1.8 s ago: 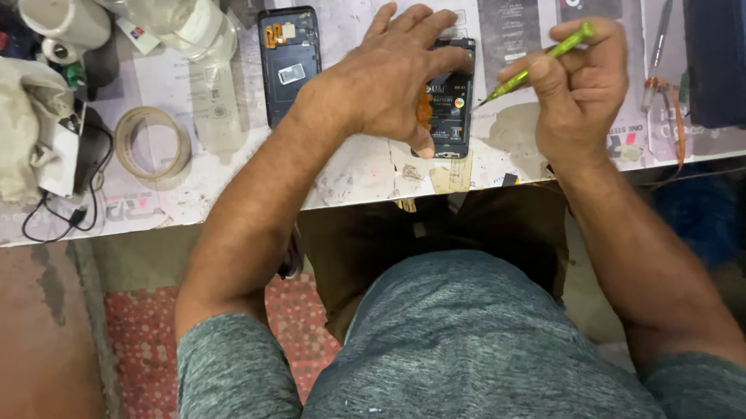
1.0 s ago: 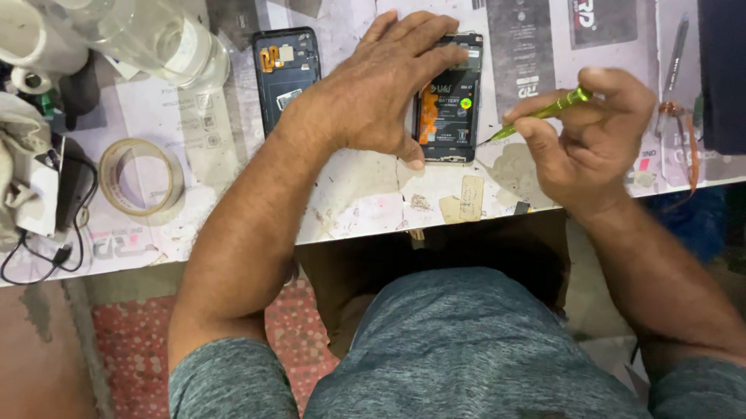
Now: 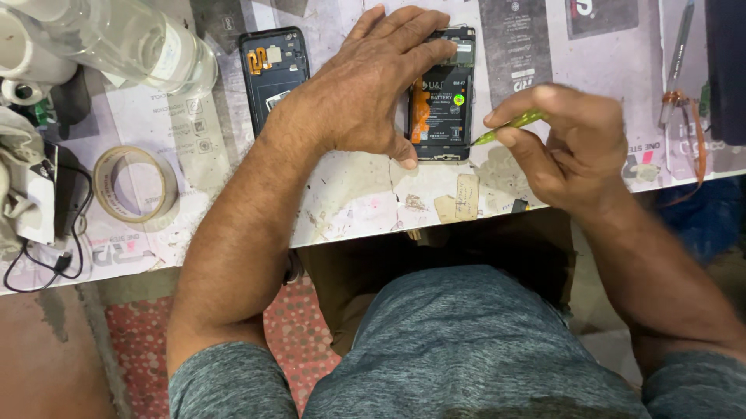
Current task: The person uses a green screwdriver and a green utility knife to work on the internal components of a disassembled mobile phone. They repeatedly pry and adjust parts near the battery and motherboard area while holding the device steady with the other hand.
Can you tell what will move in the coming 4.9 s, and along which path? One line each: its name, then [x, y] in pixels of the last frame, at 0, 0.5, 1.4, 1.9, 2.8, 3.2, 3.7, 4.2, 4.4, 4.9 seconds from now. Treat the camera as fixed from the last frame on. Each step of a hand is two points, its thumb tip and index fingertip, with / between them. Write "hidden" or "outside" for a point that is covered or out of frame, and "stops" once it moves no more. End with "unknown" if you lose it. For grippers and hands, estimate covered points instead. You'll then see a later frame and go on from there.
opened phone with exposed battery: [441, 95] [441, 96] [442, 94] [444, 96] [439, 98] [442, 109] [442, 115] [447, 114] [454, 114] [471, 116]
metallic green screwdriver: [513, 125] [506, 130] [498, 119] [488, 127] [573, 36] [529, 125] [537, 137] [537, 137] [542, 118] [563, 88]
left hand: [403, 172]/[449, 44] [403, 171]/[450, 44] [399, 143]/[446, 45] [401, 142]/[448, 44] [407, 139]/[433, 27] [412, 158]/[443, 52] [401, 173]/[443, 68] [410, 169]/[445, 67] [428, 169]/[455, 69] [448, 170]/[477, 64]
right hand: [498, 135]/[538, 95] [496, 139]/[501, 108] [505, 116]/[537, 75] [492, 126]/[522, 87] [565, 54]/[573, 23] [512, 138]/[530, 122] [574, 128]/[583, 109] outside [569, 149]/[580, 132] outside

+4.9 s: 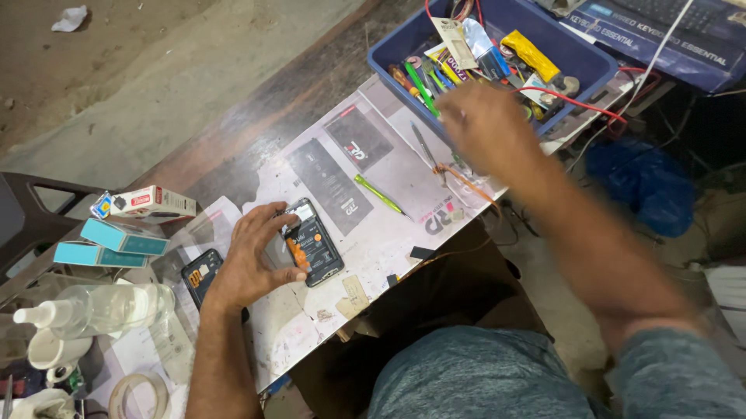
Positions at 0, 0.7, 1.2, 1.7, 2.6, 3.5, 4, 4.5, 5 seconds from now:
opened phone with exposed battery: [310, 242] [301, 254] [293, 264] [293, 256] [291, 256] [289, 244] [303, 239] [304, 243] [306, 245]
green utility knife: [421, 87] [416, 75] [418, 84] [384, 128] [331, 198] [346, 185] [376, 188] [388, 191] [399, 195]
left hand: [314, 280]/[298, 215] [310, 286]/[294, 217] [307, 296]/[290, 222] [301, 291]/[280, 216] [297, 294]/[270, 217] [287, 256]/[258, 196] [297, 247]/[286, 211] [299, 251]/[292, 216] [298, 253]/[295, 215]
right hand: [430, 117]/[428, 108] [383, 97]/[406, 81] [386, 115]/[409, 95] [387, 150]/[367, 125] [292, 254]/[293, 224] [294, 244]/[294, 236] [339, 217]/[326, 211] [352, 211]/[345, 205] [357, 201]/[344, 202]

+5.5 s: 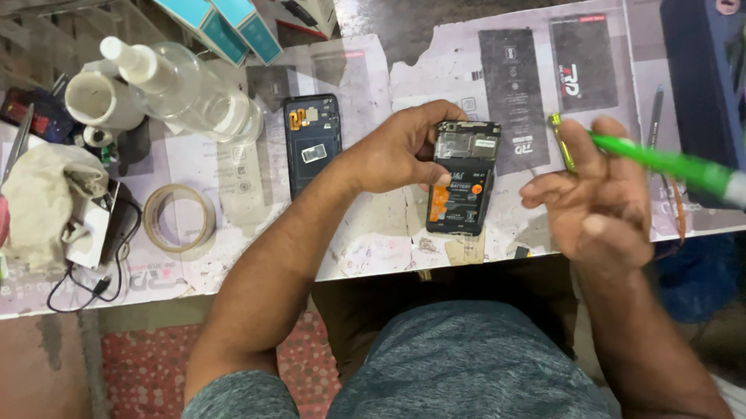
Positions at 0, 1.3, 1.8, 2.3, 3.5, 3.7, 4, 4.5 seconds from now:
green utility knife: [664, 163] [507, 236] [508, 236] [499, 234] [488, 237] stops
left hand: [447, 180]/[472, 131] [444, 181]/[477, 115] [444, 180]/[475, 115] [444, 179]/[476, 116] [442, 180]/[475, 120] stops
right hand: [598, 206]/[591, 150] [489, 222]/[473, 207] [487, 221]/[471, 204] [480, 231]/[464, 207] [480, 234]/[463, 212] stops

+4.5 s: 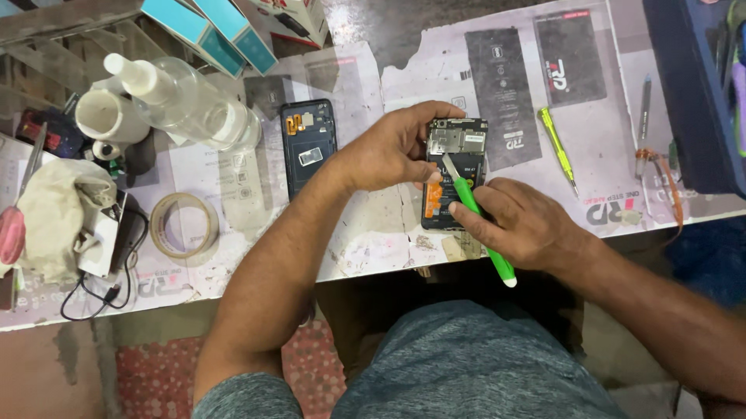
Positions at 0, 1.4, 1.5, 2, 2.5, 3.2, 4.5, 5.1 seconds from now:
opened phone with exposed battery: [453, 175] [458, 180] [458, 181] [461, 180] [461, 180] [464, 179] [474, 174] [453, 174]
green utility knife: [483, 228] [511, 219] [515, 216] [531, 195] [534, 192] [536, 189] [510, 174] [578, 103]
left hand: [438, 178]/[465, 117] [438, 185]/[463, 136] [438, 185]/[463, 136] [438, 185]/[467, 135] [439, 186]/[466, 136] [442, 185]/[465, 141] [441, 169]/[470, 134] [431, 163]/[449, 113]
right hand: [476, 227]/[454, 205] [489, 218]/[482, 205] [494, 206]/[491, 200] [513, 180]/[519, 167] [519, 172]/[525, 160] [525, 169]/[534, 156] [490, 175]/[513, 156] [590, 85]/[573, 83]

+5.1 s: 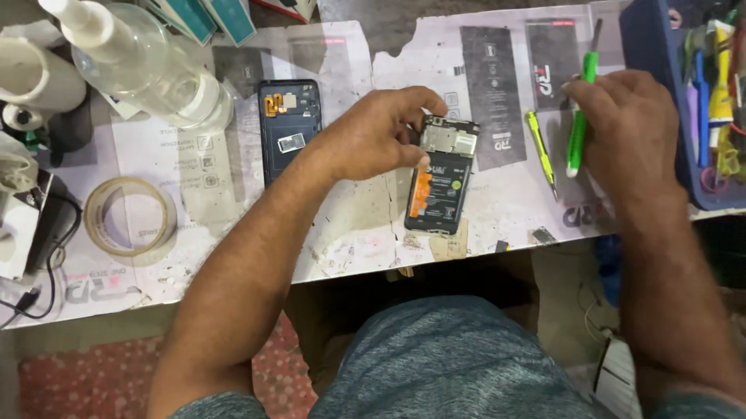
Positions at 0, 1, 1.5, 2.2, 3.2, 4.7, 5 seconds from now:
metallic green screwdriver: [541, 152] [506, 157] [473, 117] [467, 121] [464, 122] [448, 135] [448, 133]
green utility knife: [580, 113] [600, 106] stops
left hand: [425, 162]/[446, 111] [402, 89]/[398, 66] [417, 196]/[421, 99] [417, 193]/[429, 111] stops
right hand: [579, 96]/[565, 93] [501, 166]/[511, 166] [469, 116]/[510, 73] [465, 125]/[501, 95] [460, 123]/[498, 90] [446, 144]/[452, 123] [449, 141]/[458, 118]

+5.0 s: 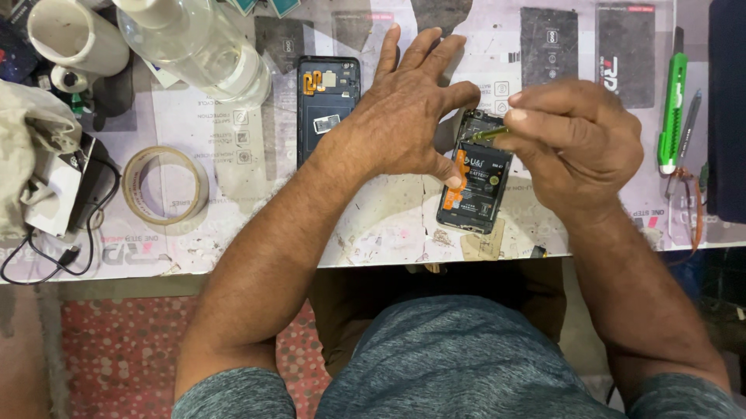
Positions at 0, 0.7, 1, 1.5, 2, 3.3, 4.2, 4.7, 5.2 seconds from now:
right hand: [498, 140]/[513, 117] [505, 130]/[515, 109] [512, 133]/[522, 111] [502, 137]/[516, 113] [504, 128]/[514, 111] [494, 141]/[504, 120] [494, 143]/[501, 128] [490, 142]/[502, 119] [493, 140]/[505, 122]

